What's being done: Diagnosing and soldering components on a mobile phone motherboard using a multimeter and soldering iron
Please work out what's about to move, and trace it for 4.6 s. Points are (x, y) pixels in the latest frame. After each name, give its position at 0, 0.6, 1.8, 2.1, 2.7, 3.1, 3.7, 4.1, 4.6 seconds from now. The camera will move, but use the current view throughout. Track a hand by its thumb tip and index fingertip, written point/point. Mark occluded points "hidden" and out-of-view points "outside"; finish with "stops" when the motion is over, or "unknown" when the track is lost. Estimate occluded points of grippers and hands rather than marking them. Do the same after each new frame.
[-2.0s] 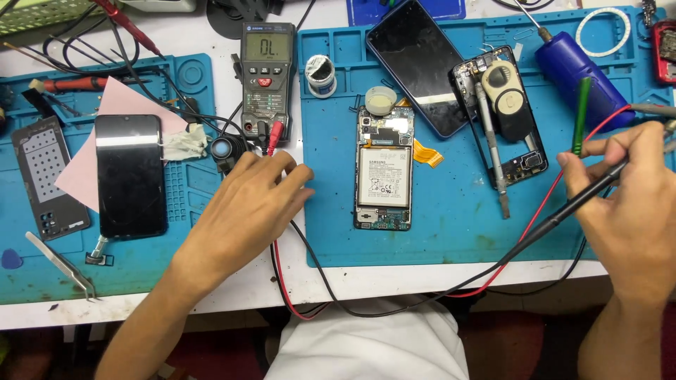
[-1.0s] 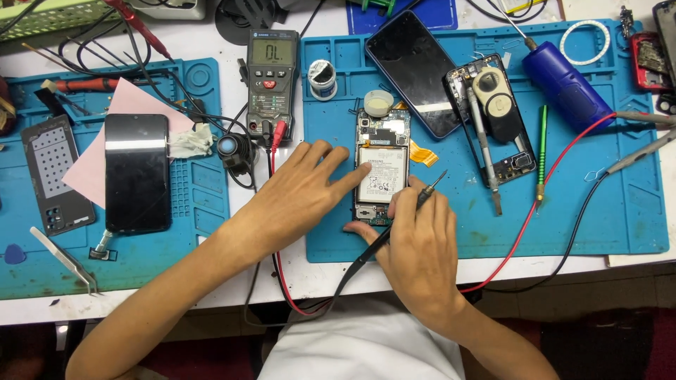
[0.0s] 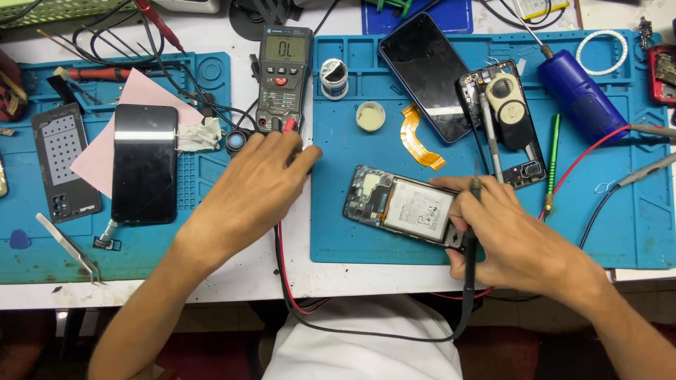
opened phone with white battery: (407, 207) (380, 207) stops
black soldering iron: (472, 227) (465, 201) (522, 175) (489, 178) (498, 150) (457, 158) (446, 161) stops
silver double-ended blade tool: (492, 141) (492, 141) (497, 122) (418, 159) (413, 142) (407, 115) (403, 118) stops
left hand: (288, 169)/(311, 157) (361, 240)/(363, 186) (402, 254)/(368, 206) (336, 155)/(372, 130) (359, 133)/(363, 126) (354, 137)/(361, 130) (278, 120)/(307, 119) (301, 137)/(313, 147) (301, 138)/(312, 148)
right hand: (463, 259)/(472, 235) (432, 215)/(458, 198) (497, 146)/(522, 156) (433, 181)/(474, 168) (448, 133)/(449, 134) (399, 170)/(402, 150) (400, 153)/(404, 145) stops

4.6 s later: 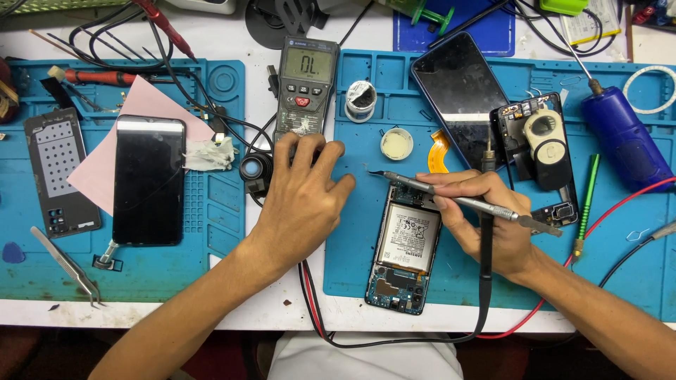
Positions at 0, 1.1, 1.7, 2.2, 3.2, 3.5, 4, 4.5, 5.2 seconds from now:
black soldering iron: (487, 214) (488, 206) (489, 205) (504, 269) (515, 224) (525, 209) (515, 242) (571, 197) (488, 250)
silver double-ended blade tool: (465, 201) (459, 184) (460, 184) (455, 248) (349, 191) (344, 208) (342, 211) (334, 206) (321, 197)
cream and black folding magnifier: (549, 149) (549, 149) (549, 149) (549, 149) (549, 149) (549, 149) (549, 149) (549, 149) (442, 215)
left hand: (325, 172)/(336, 183) (326, 175)/(336, 182) (323, 178)/(335, 182) (380, 224)/(391, 215) (393, 207)/(399, 198) (393, 213)/(390, 204) (391, 213)/(389, 202) (383, 207)/(383, 196) (374, 195)/(370, 183)
right hand: (436, 201)/(442, 191) (440, 186)/(448, 177) (441, 185)/(451, 174) (438, 248)/(448, 238) (478, 202)/(483, 181) (477, 207)/(479, 198) (474, 215)/(478, 211) (521, 159)/(579, 161) (444, 234)/(475, 238)

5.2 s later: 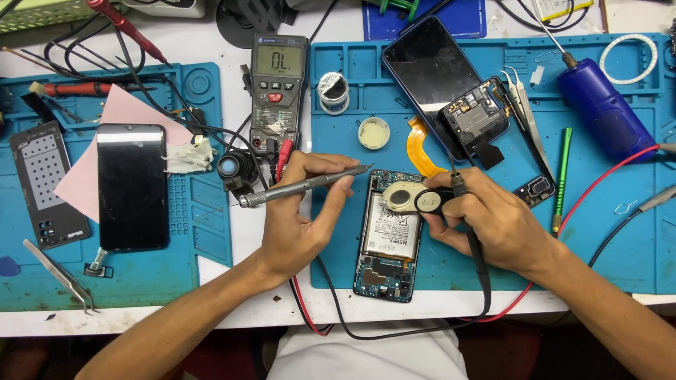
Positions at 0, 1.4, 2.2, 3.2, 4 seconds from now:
silver double-ended blade tool: (296, 188) (297, 201) stops

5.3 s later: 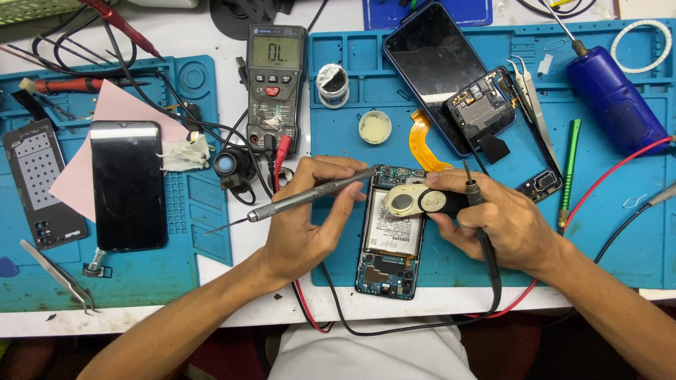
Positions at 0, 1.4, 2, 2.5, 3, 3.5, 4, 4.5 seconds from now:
black soldering iron: (482, 226) (537, 173) (522, 197) (489, 212) (486, 214) (481, 225) (479, 227) (485, 227)
silver double-ended blade tool: (297, 199) (301, 201) (304, 182) (306, 166) stops
cream and black folding magnifier: (428, 201) (503, 128) (509, 129) stops
left hand: (356, 189)/(351, 177) (357, 190)/(352, 178) (363, 188)/(368, 180) (366, 181)/(362, 176) stops
right hand: (435, 221)/(468, 224) (499, 145)/(532, 156) (502, 181)/(530, 160) (451, 208)/(459, 193) (443, 210)/(447, 197) (437, 216)/(434, 198) (435, 218)/(436, 207) (438, 213)/(444, 206)

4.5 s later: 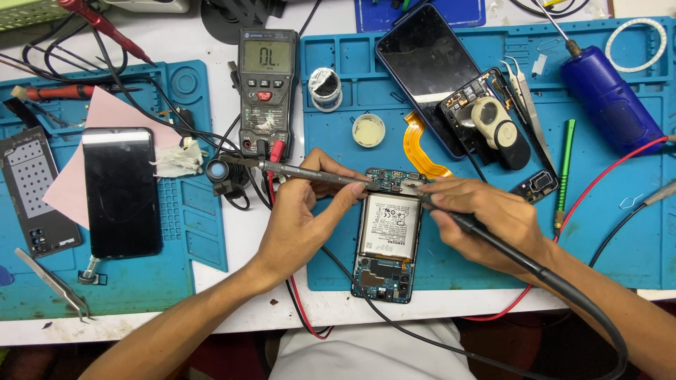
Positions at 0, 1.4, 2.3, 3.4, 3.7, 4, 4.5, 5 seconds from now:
black soldering iron: (481, 231) (468, 222) (471, 226) stops
cream and black folding magnifier: (503, 132) (421, 204) (422, 208) stops
right hand: (433, 217)/(439, 210) (428, 219)/(455, 229) (430, 221)/(458, 232) stops

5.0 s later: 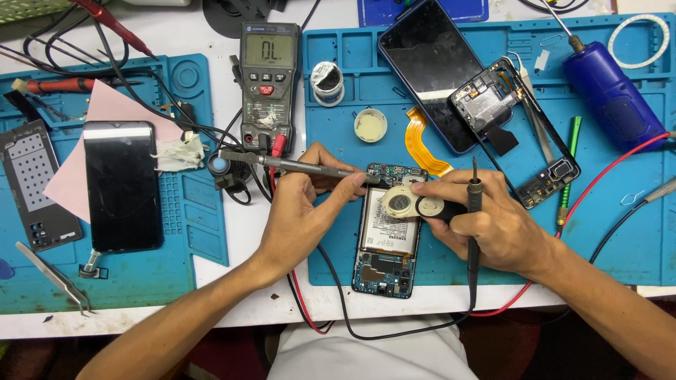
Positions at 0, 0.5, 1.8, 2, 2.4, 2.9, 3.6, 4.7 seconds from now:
black soldering iron: (474, 222) (475, 223) (489, 231) (486, 225) (478, 218) (467, 220) (467, 222) (470, 229)
silver double-ended blade tool: (302, 166) (301, 167) (313, 183) stops
cream and black folding magnifier: (426, 205) (426, 206) (425, 218) (398, 214) (359, 191) (369, 211) (360, 183) (371, 195)
left hand: (359, 176)/(357, 177) (358, 177)/(356, 177) (386, 237)/(372, 216) (395, 232)/(402, 208) (363, 202)/(378, 173) (368, 220)/(378, 205) (369, 211)/(362, 169) (367, 208)/(377, 173)
right hand: (431, 219)/(459, 229) (432, 221)/(459, 230) (423, 237)/(472, 251) (403, 275)/(469, 254) (438, 200)/(437, 174) (430, 207)/(443, 198) (429, 208)/(435, 196) (425, 215)/(436, 205)

